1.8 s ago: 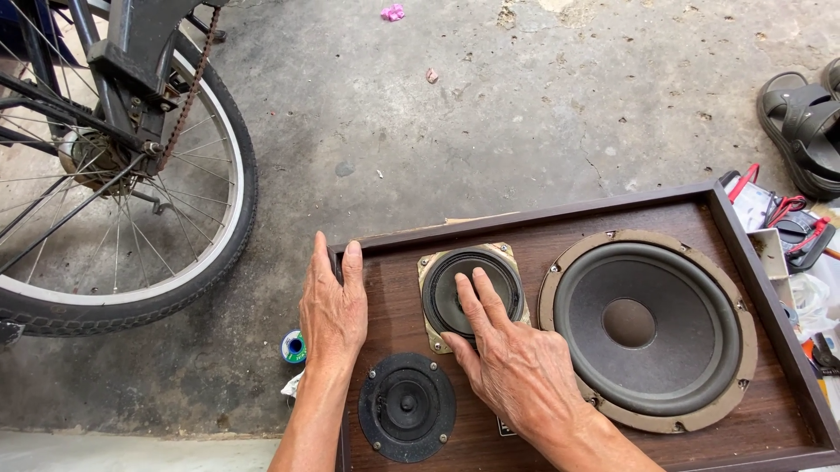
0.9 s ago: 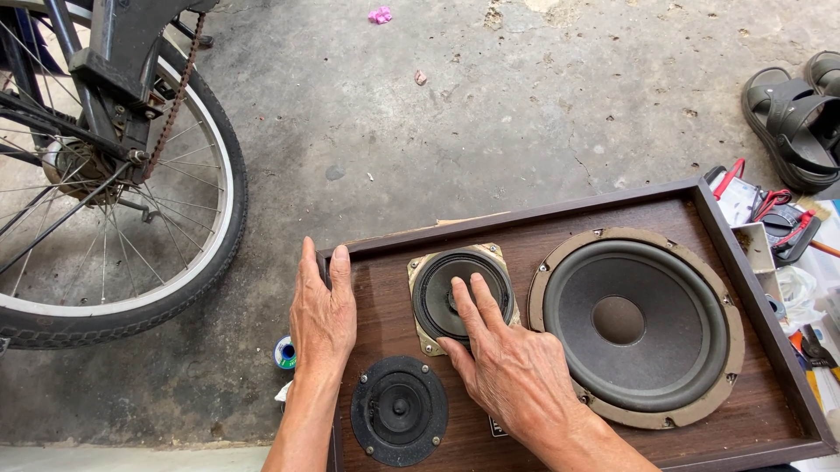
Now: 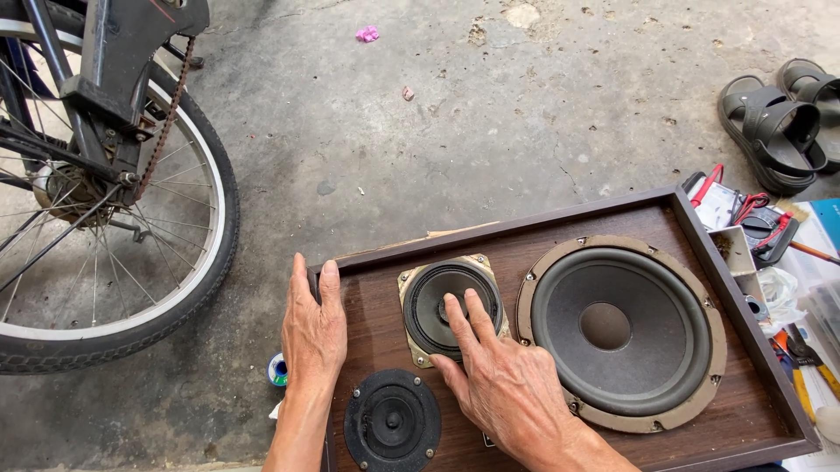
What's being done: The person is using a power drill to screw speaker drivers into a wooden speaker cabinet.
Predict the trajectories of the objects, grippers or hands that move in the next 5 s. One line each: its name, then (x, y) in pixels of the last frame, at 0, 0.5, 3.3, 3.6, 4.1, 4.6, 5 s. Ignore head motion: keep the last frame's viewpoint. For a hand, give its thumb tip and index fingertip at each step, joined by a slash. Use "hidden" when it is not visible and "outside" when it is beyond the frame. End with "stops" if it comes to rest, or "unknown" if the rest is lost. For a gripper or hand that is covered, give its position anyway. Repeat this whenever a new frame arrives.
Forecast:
yellow and black cordless drill: hidden hidden outside outside outside (794, 471) (775, 459)
left hand: (328, 267)/(296, 256) (310, 268)/(296, 243) outside/(498, 400) outside/(574, 439) outside/(781, 462) outside/(737, 418) outside/(724, 404)
right hand: (437, 359)/(452, 299) (419, 406)/(425, 343) outside outside outside outside outside

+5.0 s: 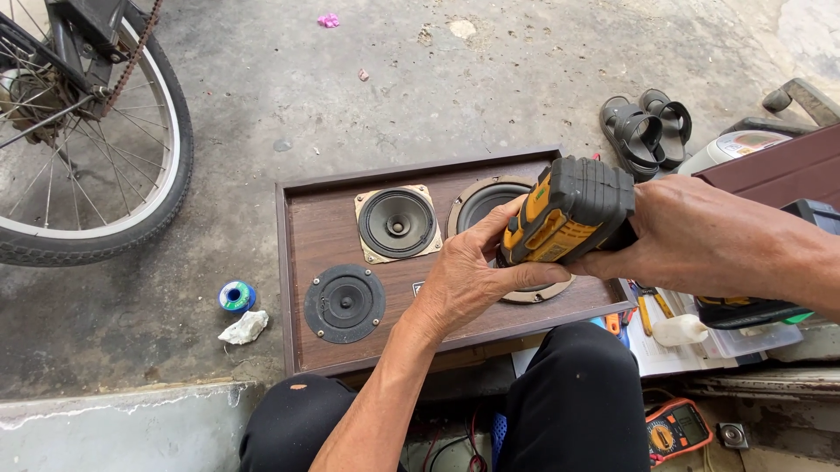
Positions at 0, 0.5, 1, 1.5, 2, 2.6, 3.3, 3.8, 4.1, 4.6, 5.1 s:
yellow and black cordless drill: (568, 214) (566, 214) (545, 206) (572, 187) (567, 194) (557, 208) (556, 213) (568, 209) (668, 228) (679, 252) (685, 246)
left hand: (561, 275)/(549, 197) (557, 274)/(546, 197) (562, 264)/(514, 224) (630, 200)/(586, 164) (629, 201)/(587, 163) (469, 294)/(477, 272) (475, 302)/(480, 286) (474, 297)/(480, 286) (483, 290)/(480, 290) stops
right hand: (568, 269)/(584, 250) (565, 267)/(600, 272) (575, 251)/(562, 226) (575, 256)/(603, 262) (571, 258)/(601, 251) (574, 264)/(552, 259) (569, 272)/(557, 263) (573, 272)/(549, 257) (657, 298)/(624, 261) (664, 315)/(639, 288) (664, 310)/(643, 293)

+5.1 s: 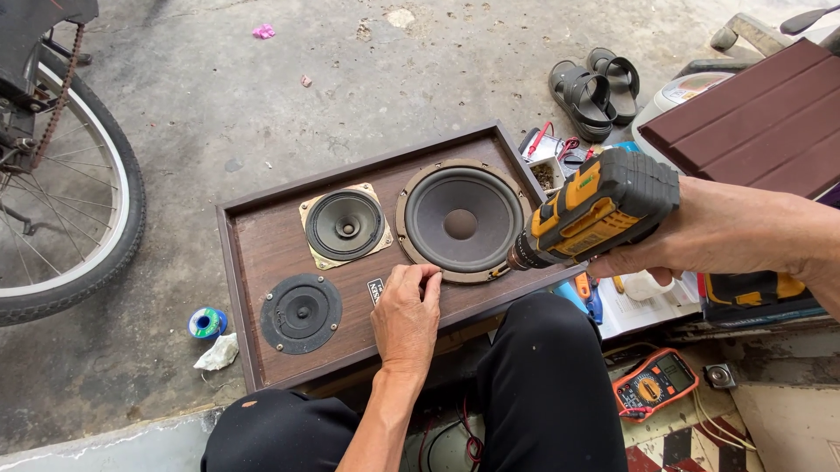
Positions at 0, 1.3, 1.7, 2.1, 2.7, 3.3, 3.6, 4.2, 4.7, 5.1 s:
yellow and black cordless drill: (601, 207) (568, 201) (575, 190) (575, 195) (612, 191) (640, 175) (643, 176) (638, 170) (650, 159) (618, 201)
small silver screw: hidden hidden hidden hidden hidden (479, 260) (482, 256) (474, 252) (467, 249) (462, 246)
left hand: (437, 277)/(436, 278) (438, 279)/(437, 278) (479, 285)/(470, 270) (494, 283)/(488, 271) (498, 275)/(488, 272) (483, 270)/(476, 261) (485, 269)/(478, 262) (485, 269)/(482, 268) (473, 263)/(479, 252) (449, 254)/(460, 243)
right hand: (588, 274)/(574, 259) (569, 266)/(548, 254) (576, 257)/(573, 254) (577, 259)/(579, 259) (603, 259)/(580, 230) (623, 232)/(606, 219) (626, 231)/(606, 220) (621, 230)/(602, 214) (634, 213)/(621, 214) (616, 254)/(610, 240)

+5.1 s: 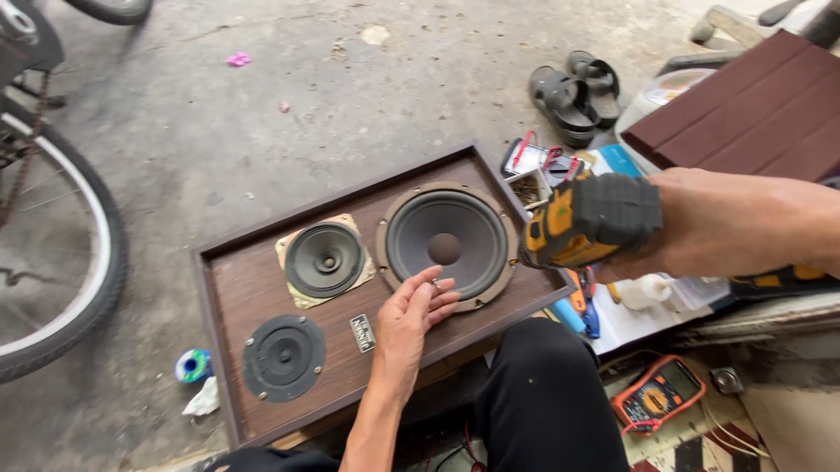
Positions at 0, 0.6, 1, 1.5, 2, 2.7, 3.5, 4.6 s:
yellow and black cordless drill: (593, 223) (560, 173) (567, 173) (564, 178) (569, 177) (574, 170) (607, 135) (551, 116)
small silver screw: (434, 282) (307, 272) (226, 266) stops
left hand: (427, 283)/(439, 269) (264, 259)/(223, 240) (541, 236)/(502, 161) (566, 257)/(546, 203) (570, 253)/(548, 201) (502, 287)/(504, 251) (511, 262)/(504, 268) (238, 271)/(247, 266)
right hand: (595, 280)/(589, 262) (575, 232)/(552, 215) (581, 239)/(555, 230) (575, 249)/(584, 237) (574, 251)/(579, 231) (584, 242)/(590, 224) (602, 202)/(580, 186) (570, 177)/(535, 153)

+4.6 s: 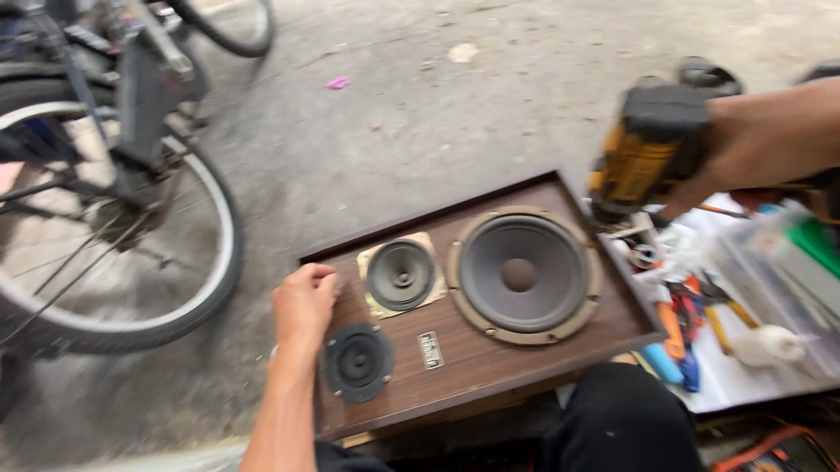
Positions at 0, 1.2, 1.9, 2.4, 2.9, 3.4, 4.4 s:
yellow and black cordless drill: (648, 151) (634, 159) (659, 152) (662, 159) (659, 161) (693, 131) (615, 130)
left hand: (328, 281)/(335, 276) (430, 251)/(431, 243) (577, 259)/(579, 247) (587, 250)/(577, 247) (589, 248)/(578, 247) (594, 238)/(575, 240) (324, 272)/(328, 272)
right hand: (668, 218)/(627, 189) (665, 218)/(635, 206) (669, 219)/(679, 211) (676, 222)/(643, 201) (671, 224)/(641, 206) (683, 207)/(664, 177) (599, 195)/(589, 180)

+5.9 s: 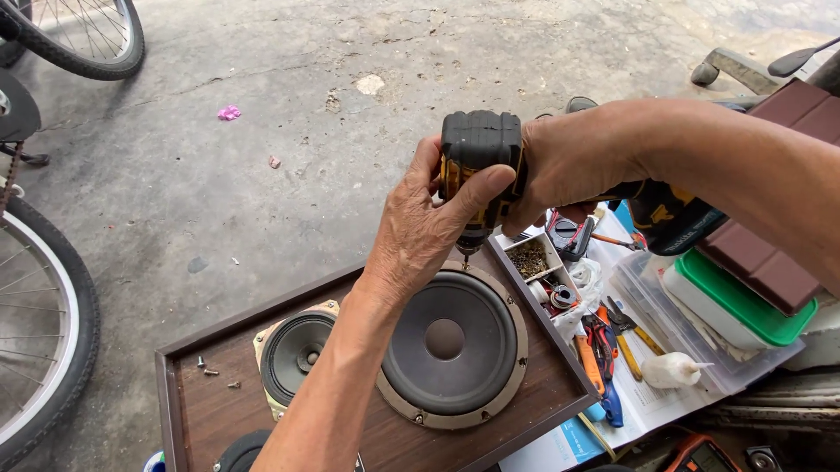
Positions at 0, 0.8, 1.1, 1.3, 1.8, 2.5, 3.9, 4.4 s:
yellow and black cordless drill: (480, 170) (494, 174) (497, 175) (498, 174) (443, 168) (419, 176) stops
left hand: (500, 174)/(485, 147) (515, 179)/(493, 144) (516, 181)/(497, 142) (519, 185)/(498, 143) (459, 186)/(438, 136) (425, 188)/(415, 147) (429, 196)/(406, 154) (400, 264)/(406, 259)
right hand: (506, 239)/(503, 220) (514, 241)/(522, 227) (524, 234)/(508, 227) (515, 241)/(511, 225) (464, 242)/(470, 230) (450, 244)/(458, 231) (449, 244)/(445, 228) (450, 238)/(423, 232)

